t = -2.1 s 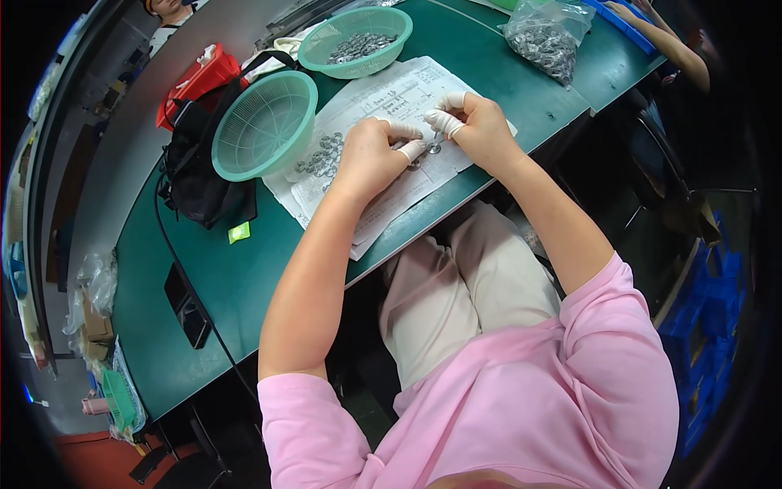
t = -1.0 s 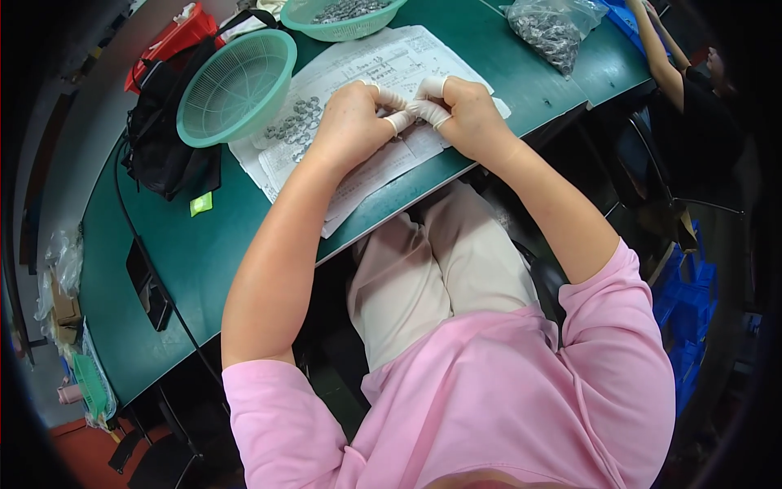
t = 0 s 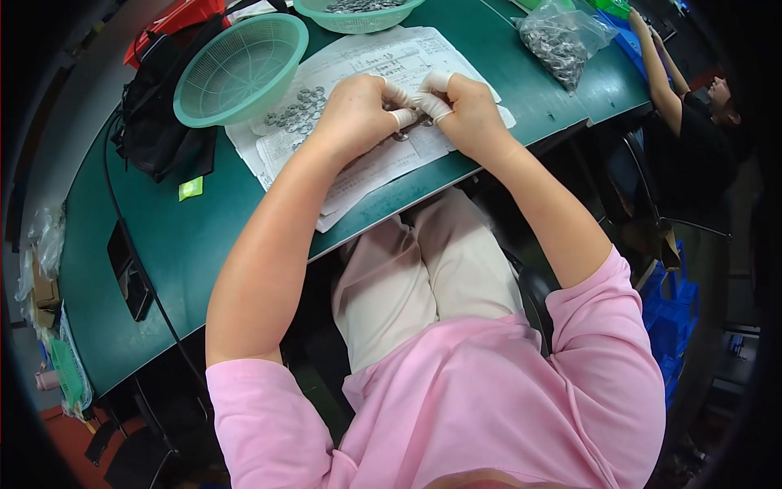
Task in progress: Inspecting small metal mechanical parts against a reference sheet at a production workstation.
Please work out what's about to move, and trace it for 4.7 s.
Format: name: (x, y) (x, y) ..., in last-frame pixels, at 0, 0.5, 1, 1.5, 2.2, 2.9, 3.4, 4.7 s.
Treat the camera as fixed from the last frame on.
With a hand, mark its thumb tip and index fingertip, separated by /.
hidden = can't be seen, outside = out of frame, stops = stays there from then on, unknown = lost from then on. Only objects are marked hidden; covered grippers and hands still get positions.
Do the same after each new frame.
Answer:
thin metal hand tool: hidden hidden hidden (436, 98) (456, 84) hidden hidden hidden
left hand: (412, 121)/(409, 112) (412, 120)/(409, 112) (410, 119)/(404, 111) (395, 130)/(395, 115) (417, 113)/(412, 100) (411, 124)/(414, 110) stops
right hand: (416, 97)/(424, 94) (423, 97)/(431, 96) (412, 110)/(418, 104) (435, 84)/(437, 93) (461, 65)/(458, 75) (427, 92)/(433, 97) (421, 99)/(427, 95) (413, 105)/(418, 101)

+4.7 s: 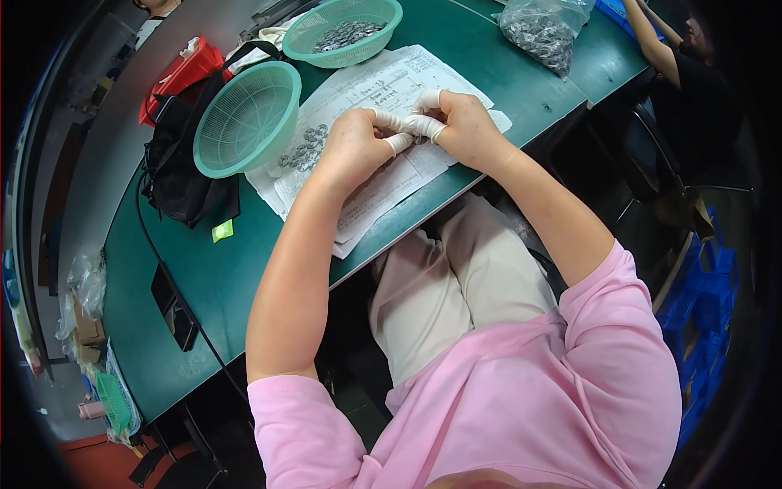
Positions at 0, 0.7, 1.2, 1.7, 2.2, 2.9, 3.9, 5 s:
right hand: (410, 124)/(415, 119) (408, 132)/(410, 123) (411, 117)/(418, 116) (403, 126)/(409, 119) (413, 110)/(417, 109) (421, 94)/(426, 98) (423, 123)/(429, 120) (422, 110)/(429, 111)

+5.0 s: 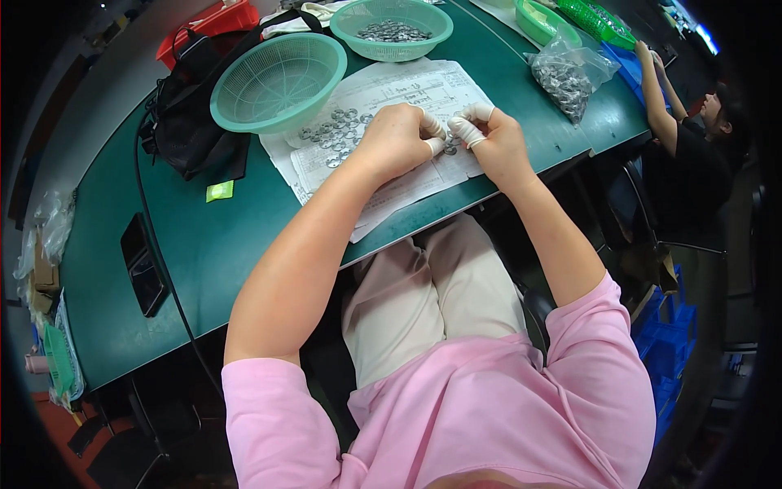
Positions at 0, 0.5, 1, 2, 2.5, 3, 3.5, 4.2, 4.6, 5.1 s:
left hand: (440, 146)/(437, 139) (437, 147)/(434, 138) (436, 145)/(431, 138) (435, 140)/(429, 133) (439, 148)/(434, 140) (437, 146)/(430, 131) (434, 144)/(423, 131) (461, 129)/(450, 122) (466, 139)/(454, 131) (460, 130)/(448, 125)
right hand: (450, 121)/(455, 124) (444, 129)/(449, 129) (436, 124)/(444, 122) (435, 136)/(441, 129) (483, 96)/(479, 106) (477, 100)/(477, 109) (484, 91)/(481, 102) (487, 86)/(483, 95) (488, 90)/(484, 96) (464, 99)/(464, 106)

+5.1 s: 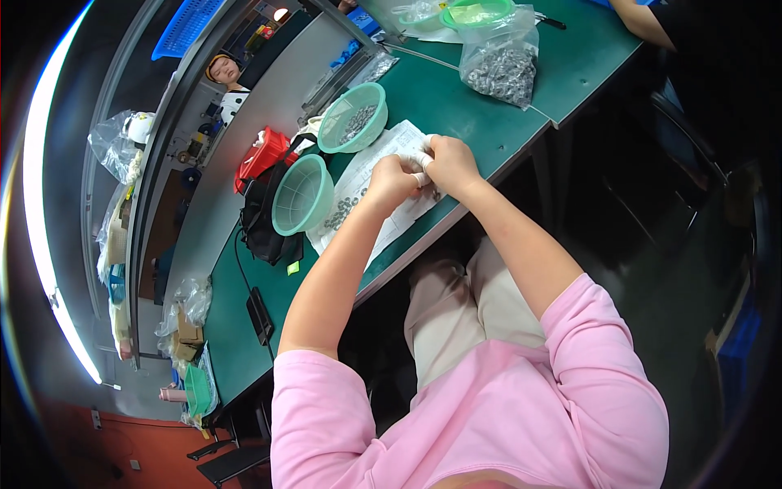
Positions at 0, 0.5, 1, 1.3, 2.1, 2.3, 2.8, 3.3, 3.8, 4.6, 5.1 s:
thin metal hand tool: hidden hidden (436, 146) (442, 149) (434, 156) (432, 158) (427, 162) (432, 158) (437, 154) (444, 146) (441, 138)
pile of silver metal discs: (342, 211) (342, 211) (342, 211) (342, 211) (342, 211) (342, 211) (342, 211) (361, 205) (381, 198) (360, 214) (360, 214)
left hand: (427, 177)/(420, 176) (415, 184)/(409, 175) (440, 173)/(437, 168) (442, 171)/(436, 168) (443, 181)/(450, 158) (437, 179)/(443, 156) (371, 169)/(369, 145) (392, 212)/(365, 183) (397, 208)/(375, 178) (445, 367)/(438, 351) (334, 460)/(325, 441)
right hand: (416, 152)/(425, 154) (419, 140)/(428, 147) (430, 128)/(435, 136) (430, 129)/(435, 136) (430, 154)/(421, 149) (425, 157)/(417, 152) (420, 151)/(423, 156) (423, 143)/(430, 150) unknown

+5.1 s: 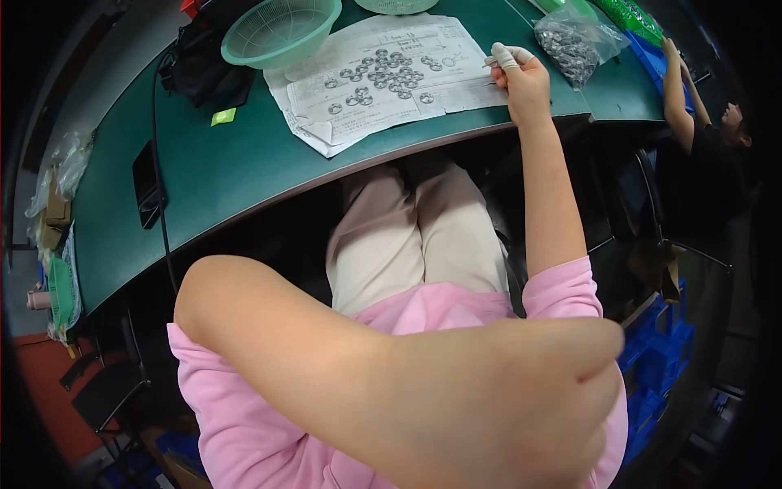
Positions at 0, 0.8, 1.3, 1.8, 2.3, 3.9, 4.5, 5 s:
thin metal hand tool: (490, 60) (490, 61) (474, 62) (479, 65) (480, 68) hidden hidden hidden
left hand: (477, 473)/(508, 452) (591, 369)/(594, 348) (554, 392)/(561, 383) (438, 163)/(398, 163) (446, 127)/(418, 134) (426, 80)/(428, 77) (420, 79)/(424, 73) (420, 76)/(424, 71)
right hand: (490, 49)/(486, 57) (485, 47)/(480, 52) (476, 47)/(474, 56) (481, 49)/(476, 60) (484, 53)/(482, 61) (441, 65)/(445, 67) (432, 72)/(438, 68) (439, 61)/(444, 64)

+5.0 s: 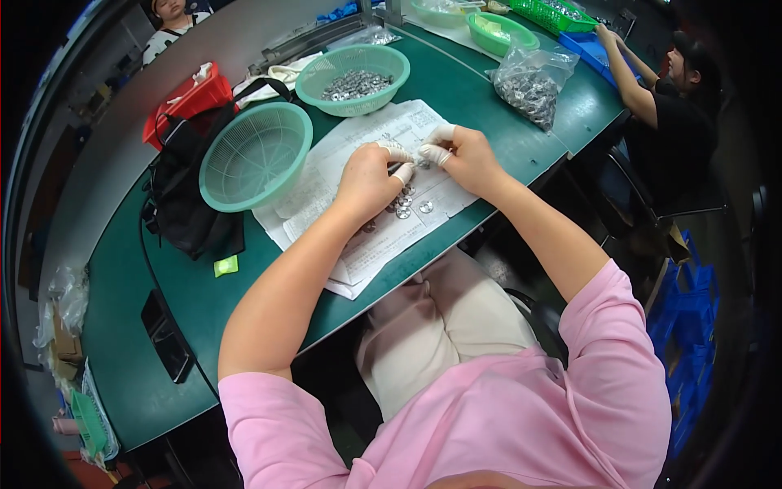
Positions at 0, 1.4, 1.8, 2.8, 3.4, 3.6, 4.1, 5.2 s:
thin metal hand tool: hidden hidden hidden (472, 140) (469, 144) (453, 160) hidden hidden
single silver metal disc: hidden hidden hidden (464, 143) (463, 149) (449, 166) hidden hidden
left hand: (407, 170)/(409, 162) (433, 193)/(439, 172) (432, 191)/(438, 178) (420, 179)/(427, 169) (422, 185)/(429, 175) (424, 185)/(431, 176) (444, 197)/(446, 177) (442, 194)/(440, 185)
right hand: (422, 150)/(427, 150) (443, 159)/(446, 154) (443, 160)/(446, 156) (475, 126)/(467, 136) (481, 128)/(467, 139) (455, 146)/(453, 150) (449, 158)/(451, 152) (442, 157)/(444, 151)

